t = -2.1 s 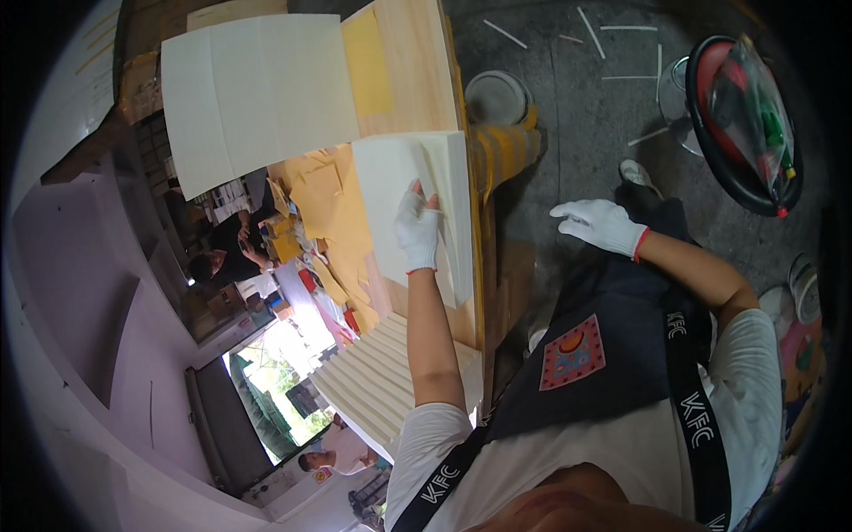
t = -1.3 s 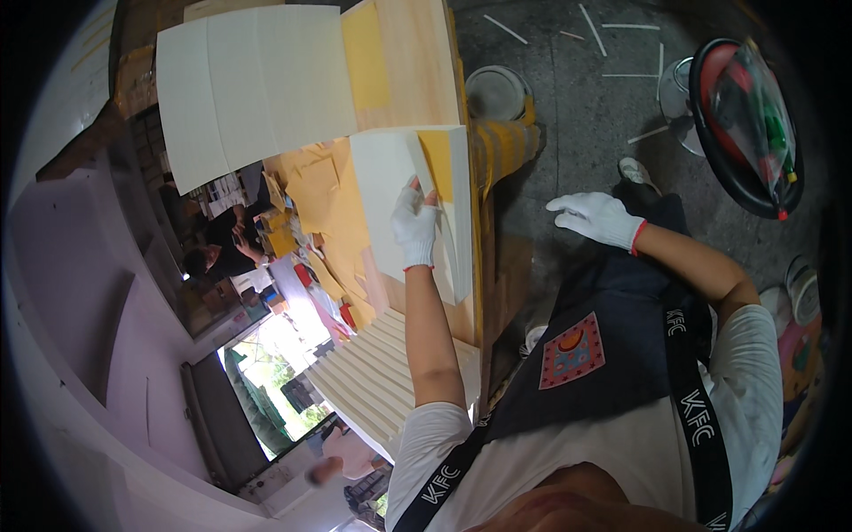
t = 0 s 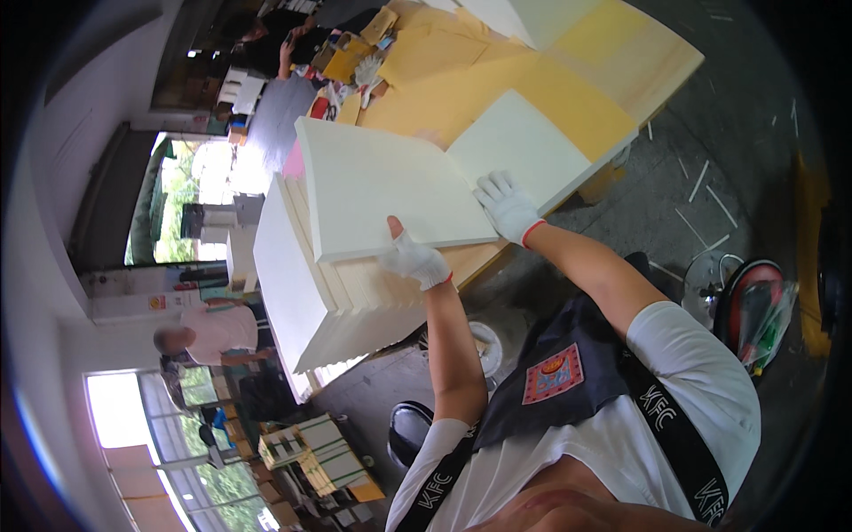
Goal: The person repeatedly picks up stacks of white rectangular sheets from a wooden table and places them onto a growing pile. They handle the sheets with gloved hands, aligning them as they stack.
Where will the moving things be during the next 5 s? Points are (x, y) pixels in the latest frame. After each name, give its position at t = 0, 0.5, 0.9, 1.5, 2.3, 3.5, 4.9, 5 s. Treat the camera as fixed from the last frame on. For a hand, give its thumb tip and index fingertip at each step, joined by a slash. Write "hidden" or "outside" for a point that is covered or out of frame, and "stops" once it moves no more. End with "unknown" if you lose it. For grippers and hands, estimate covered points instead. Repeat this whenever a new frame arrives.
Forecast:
stack of white sheets: (386, 193) (336, 152) (303, 91) (251, 265) (291, 289) (287, 293) (296, 259) (296, 259)
yellow paper sheet: (579, 106) (579, 106) (579, 106) (579, 106) (579, 106) (579, 106) (571, 101) (534, 88)
left hand: (394, 215)/(380, 205) (358, 198)/(339, 198) (414, 241)/(292, 186) (231, 357)/(218, 343) (301, 359)/(295, 350) (304, 363)/(296, 371) (562, 139)/(570, 136) (529, 115)/(538, 107)
right hand: (487, 207)/(479, 190) (499, 174)/(502, 139) (506, 129)/(483, 87) (226, 237)/(243, 219) (332, 311)/(315, 291) (336, 311)/(319, 301) (625, 280)/(624, 264) (629, 276)/(628, 261)

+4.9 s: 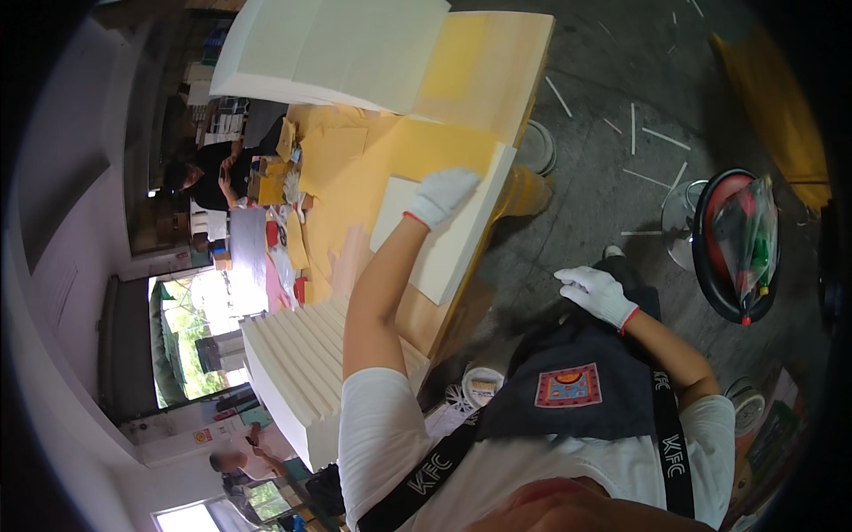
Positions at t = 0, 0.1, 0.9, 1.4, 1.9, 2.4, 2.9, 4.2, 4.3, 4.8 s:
stack of white sheets: (439, 239) (439, 239) (424, 191) (417, 189) (415, 187) (418, 191) (418, 206) (278, 318) (277, 322) (246, 374)
yellow paper sheet: (446, 150) (410, 156) hidden hidden hidden hidden hidden hidden hidden hidden
left hand: (459, 187)/(465, 179) (420, 181)/(425, 169) (467, 203)/(454, 180) (462, 201)/(449, 178) (461, 201)/(448, 178) (462, 204)/(450, 180) (473, 206)/(439, 182) (291, 351)/(290, 345) (284, 358)/(283, 349) (263, 463)/(243, 457)
right hand: (566, 292)/(561, 277) (569, 287)/(564, 271) (564, 308)/(561, 293) (564, 305)/(562, 288) (562, 305)/(560, 290) (545, 269)/(538, 254) (475, 184)/(459, 170) (384, 307)/(339, 287) (377, 303)/(332, 286) (253, 341)/(218, 353)

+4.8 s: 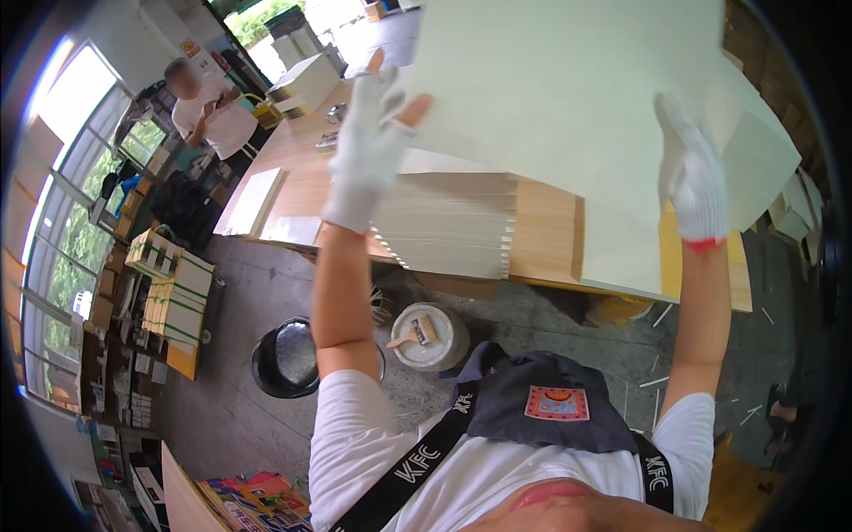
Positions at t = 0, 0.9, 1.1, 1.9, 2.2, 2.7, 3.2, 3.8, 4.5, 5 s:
stack of white sheets: (559, 86) (433, 115) (431, 117) (431, 116) (442, 115) (472, 98) stops
stack of white sheets: (626, 246) (626, 246) (626, 246) (626, 246) (626, 246) (626, 246) (626, 246) (640, 244) (641, 233) (639, 232)
left hand: (435, 100)/(404, 58) (357, 184)/(356, 155) (355, 185)/(352, 157) (350, 186)/(352, 159) (353, 183)/(345, 170) (592, 294)/(607, 288) (650, 282)/(653, 282) (644, 281)/(661, 267) (645, 273)/(656, 260) (646, 271)/(654, 257)
right hand: (672, 144)/(659, 95) (504, 172)/(490, 137) (511, 172)/(485, 138) (519, 177)/(487, 144) (522, 179)/(492, 149) (583, 274)/(595, 248) (613, 368)/(611, 360) stops

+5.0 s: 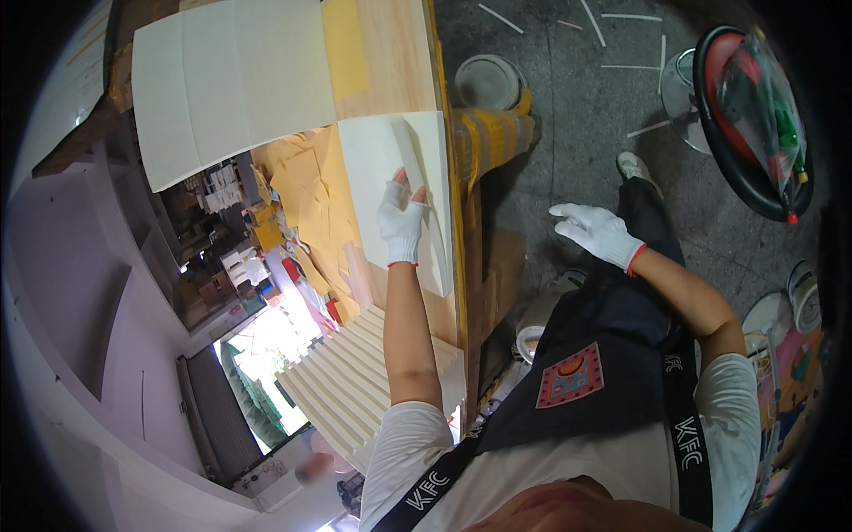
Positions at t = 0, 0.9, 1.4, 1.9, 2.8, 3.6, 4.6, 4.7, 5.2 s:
stack of white sheets: (381, 193) (379, 191) (384, 188) (383, 217) (295, 355) (241, 408) (335, 435) stops
left hand: (422, 189)/(402, 169) (419, 189)/(399, 170) (433, 186)/(404, 165) (399, 197)/(384, 193) (320, 365)/(328, 355) (315, 450)/(287, 445) (384, 468)/(368, 460) stops
right hand: (561, 228)/(555, 211) (564, 226)/(559, 210) (438, 145)/(428, 136) (395, 171)/(382, 151) (415, 248)/(392, 236) (248, 401)/(217, 386) (353, 451)/(328, 436) (352, 449)/(331, 438) (349, 453)/(337, 449)

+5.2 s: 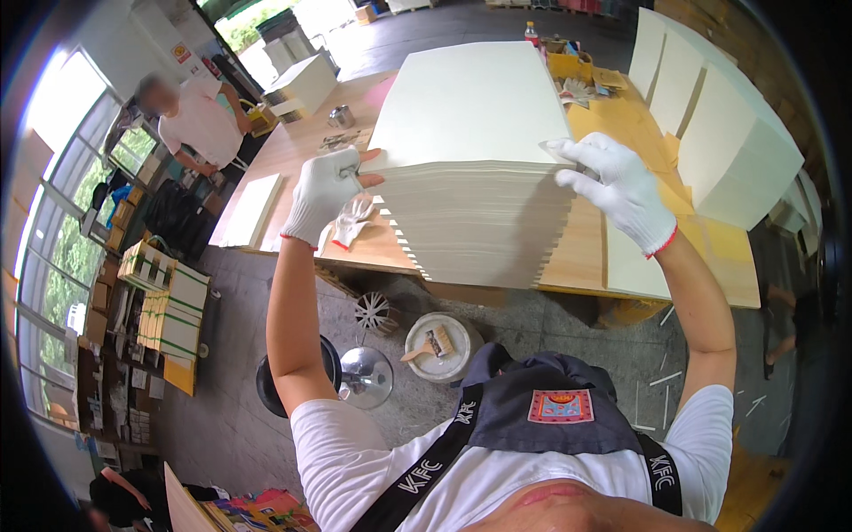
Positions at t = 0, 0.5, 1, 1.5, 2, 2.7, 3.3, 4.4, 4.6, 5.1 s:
stack of white sheets: (636, 266) (636, 266) (636, 266) (636, 266) (636, 266) (650, 282) (676, 275) (464, 100) (473, 99) (471, 98)
yellow paper sheet: (692, 242) (692, 242) (692, 242) (692, 242) (681, 232) (647, 207) hidden hidden hidden hidden
left hand: (368, 188)/(370, 156) (371, 185)/(352, 181) (359, 193)/(352, 158) (663, 288)/(678, 280) (664, 242)/(663, 239) (601, 240)/(581, 232) (681, 277)/(669, 252) (374, 171)/(376, 141) (381, 173)/(379, 141) (383, 177)/(378, 142)
right hand: (567, 177)/(553, 146) (566, 180)/(552, 153) (546, 186)/(538, 159) (634, 340)/(636, 325) (653, 356)/(650, 350) (645, 305)/(631, 314) (662, 326)/(644, 317) (555, 156)/(550, 111) (560, 166)/(548, 120) (584, 169)/(555, 131)

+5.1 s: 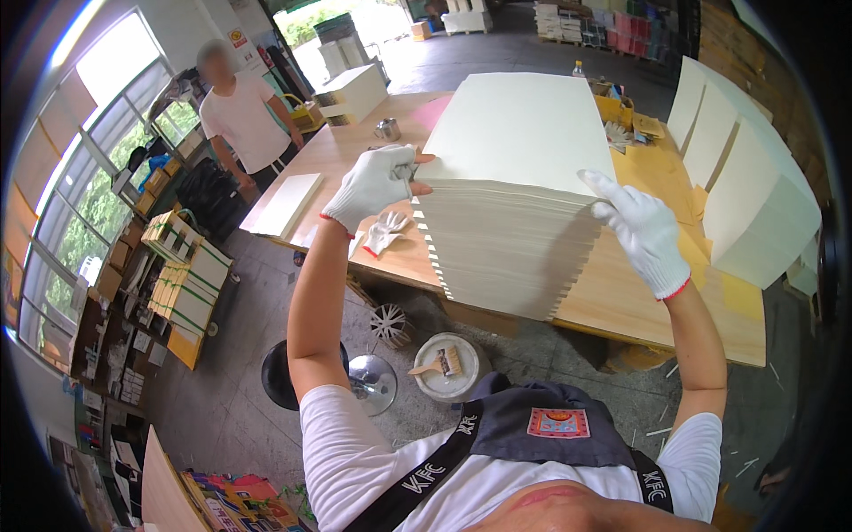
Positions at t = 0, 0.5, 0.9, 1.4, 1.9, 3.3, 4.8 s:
pile of loose yellow papers: (655, 170) (655, 170) (655, 170) (655, 170) (655, 170) (655, 170) (630, 142)
left hand: (426, 194)/(426, 161) (420, 193)/(419, 167) (432, 195)/(434, 165) (498, 325)/(459, 305) (563, 322)/(506, 320) (466, 313)/(439, 318) (602, 187)/(600, 180)
right hand: (610, 212)/(588, 174) (607, 214)/(590, 177) (642, 219)/(645, 181) (671, 201)/(663, 199) (569, 241)/(563, 241) (511, 219)/(513, 211) (672, 208)/(680, 206)

